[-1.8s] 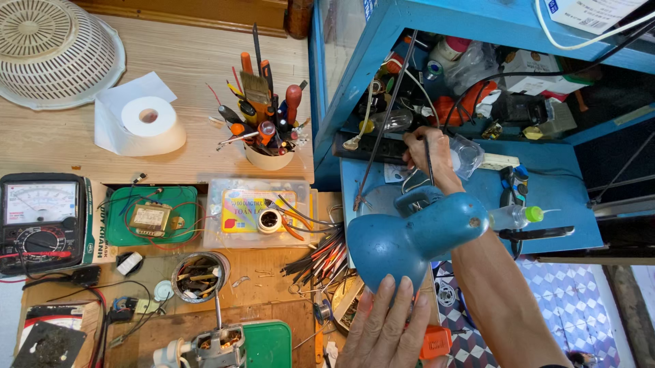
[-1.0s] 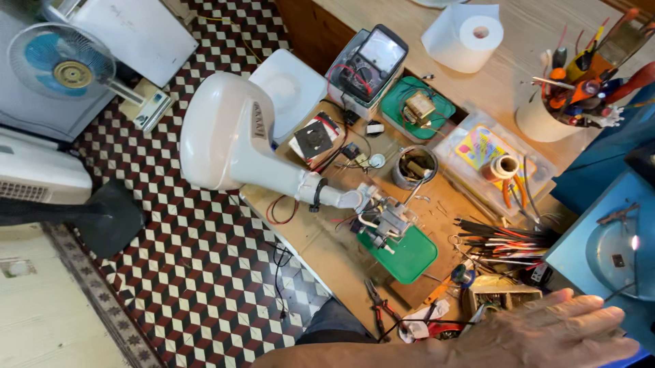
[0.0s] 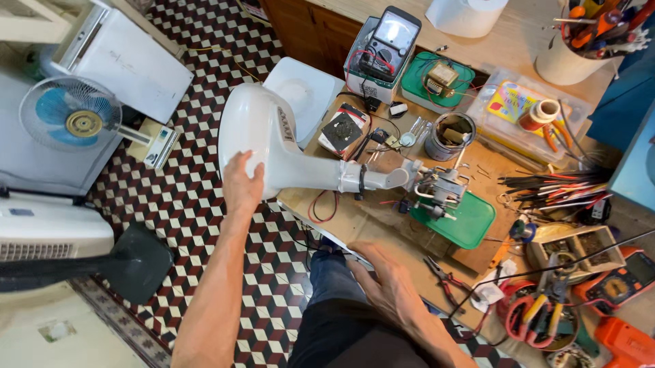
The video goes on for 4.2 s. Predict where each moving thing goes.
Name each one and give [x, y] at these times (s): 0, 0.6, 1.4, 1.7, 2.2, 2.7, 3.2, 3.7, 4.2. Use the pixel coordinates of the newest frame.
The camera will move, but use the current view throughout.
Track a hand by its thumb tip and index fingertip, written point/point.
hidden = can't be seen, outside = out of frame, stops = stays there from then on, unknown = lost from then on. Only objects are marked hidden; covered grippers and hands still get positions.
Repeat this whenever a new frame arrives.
grey table fan body with exposed motor: [305, 171] [308, 176] [329, 192] [334, 197] [339, 187] [338, 187] [335, 188] [330, 179] [323, 178]
left hand: [261, 165]/[249, 152] [235, 147]/[216, 126] [255, 120]/[240, 100] [268, 114]/[259, 93] [268, 107]/[260, 86] [270, 110]/[262, 88] [271, 109]/[263, 86] [275, 107]/[275, 78] [460, 142]/[456, 147]
right hand: [355, 270]/[354, 252] [274, 205]/[281, 194] [297, 159]/[310, 144] [296, 159]/[313, 146] [285, 142]/[298, 132] [286, 143]/[297, 131] [283, 137]/[294, 129] [294, 131]/[309, 124] [311, 234]/[310, 235]

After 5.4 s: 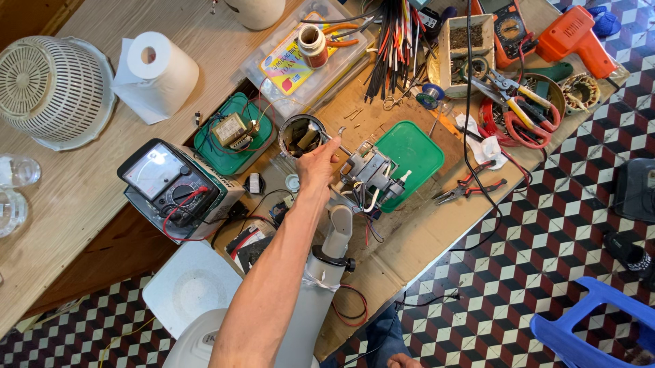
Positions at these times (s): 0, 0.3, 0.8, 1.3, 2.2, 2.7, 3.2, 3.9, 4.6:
grey table fan body with exposed motor: [309, 315] [311, 309] [309, 307] [310, 308] [310, 304] [311, 306] [310, 302] [360, 295] [356, 297]
left hand: [338, 140]/[336, 144] [333, 138]/[335, 141] [336, 136]/[336, 140] [336, 136]/[336, 140] [335, 132]/[333, 139] [334, 133]/[334, 138] [332, 125]/[338, 143] outside outside
right hand: [385, 346]/[380, 345] [387, 350]/[381, 349] [384, 355]/[384, 353] [386, 355]/[386, 352] [392, 349]/[390, 348] [398, 350]/[397, 349] [396, 342]/[395, 343] [294, 340]/[280, 310] [288, 345]/[272, 324]

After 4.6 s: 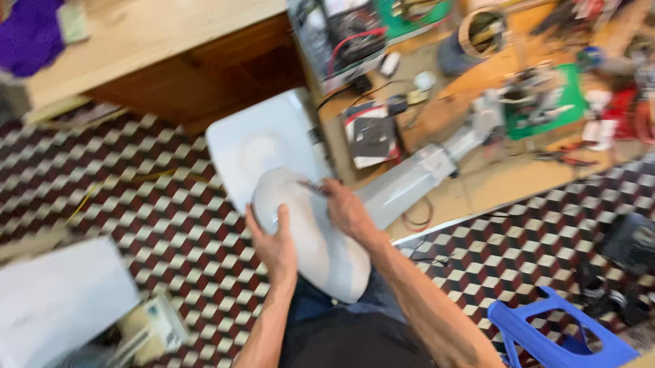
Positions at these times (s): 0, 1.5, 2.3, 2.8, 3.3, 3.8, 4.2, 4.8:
grey table fan body with exposed motor: [387, 199] [377, 192] [395, 191] [388, 186] [369, 171] stops
left hand: [283, 206]/[247, 203] [280, 197]/[244, 192] [289, 200]/[256, 195] [290, 201]/[251, 200] [323, 201]/[288, 182] outside outside outside
right hand: [332, 200]/[325, 178] [321, 189]/[315, 167] [326, 191]/[318, 172] [315, 186]/[312, 180] [469, 242]/[459, 230] [638, 315]/[613, 303] outside outside

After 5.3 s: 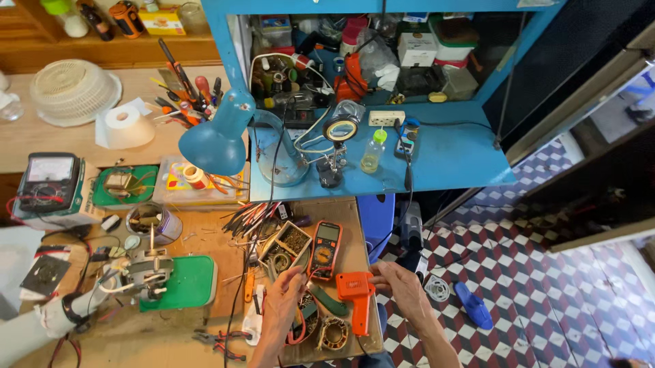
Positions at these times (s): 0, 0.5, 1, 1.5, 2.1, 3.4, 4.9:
black power plug with cord: [288, 105] [288, 105] [288, 105] [288, 105] [293, 106] [266, 89] [386, 161]
left hand: [301, 277]/[303, 270] [308, 242]/[308, 236] [319, 215]/[317, 214] [308, 148]/[302, 147] [296, 148]/[281, 138] [283, 159]/[284, 158] [397, 167]/[382, 168]
right hand: [386, 264]/[372, 272] [478, 148]/[461, 154] [346, 64]/[341, 65] [300, 120]/[293, 113] [294, 106]/[293, 109] [287, 90]/[289, 80] [390, 123]/[385, 115]

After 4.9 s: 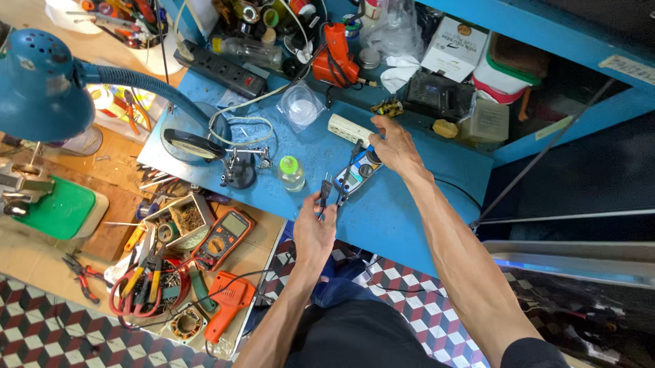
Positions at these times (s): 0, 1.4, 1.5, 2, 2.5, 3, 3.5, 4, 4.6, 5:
black power plug with cord: [324, 192] [330, 202] stops
blue and white clamp meter: [357, 172] [359, 182] [359, 184] [357, 184] [357, 186] [356, 187] [355, 188] [358, 186] stops
left hand: [334, 207]/[320, 195] [354, 211]/[337, 199] [357, 213]/[337, 199] [357, 212]/[336, 197] [357, 212]/[338, 197] [356, 211]/[339, 196] [356, 212]/[337, 195] [358, 210]/[338, 197] stops
right hand: [371, 135]/[375, 118] [368, 182]/[374, 183] [368, 182]/[374, 183] [368, 181]/[373, 183] [372, 182]/[373, 183] [376, 184]/[374, 180] [374, 191]/[366, 186] [379, 189]/[374, 183] [372, 186]/[379, 189] [369, 185]/[374, 190]

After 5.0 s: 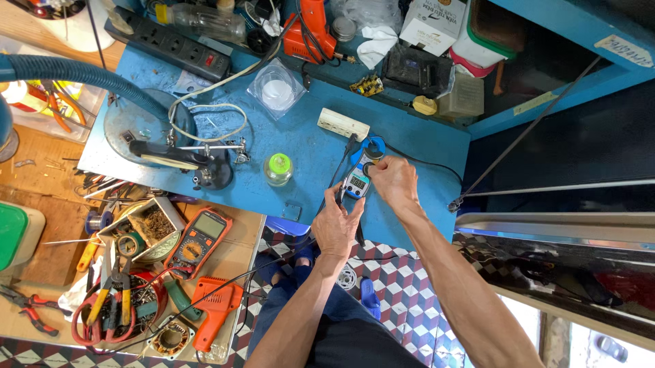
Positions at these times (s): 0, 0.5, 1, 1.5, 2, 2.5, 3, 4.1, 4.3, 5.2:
black power plug with cord: [339, 196] [341, 193] [329, 168] [326, 153] [343, 147] [345, 143] [345, 145] [350, 141] stops
white power strip: [343, 125] [343, 125] [343, 125] [352, 122] [352, 121] [353, 123] [353, 123] [351, 127] [357, 128] [357, 128]
left hand: [364, 201]/[341, 189] [360, 205]/[338, 188] [333, 178]/[325, 162] [329, 164]/[328, 149] [345, 155]/[340, 142] [347, 151]/[344, 138] [348, 152]/[345, 138] [352, 147]/[347, 136] [356, 189]/[349, 169] outside
right hand: [372, 169]/[376, 173] [392, 171]/[389, 176] [403, 132]/[400, 130] [367, 107]/[365, 117] [363, 120]/[359, 117] [364, 122]/[359, 118] [364, 121]/[359, 119] [362, 127]/[355, 121] [403, 109]/[401, 95] outside

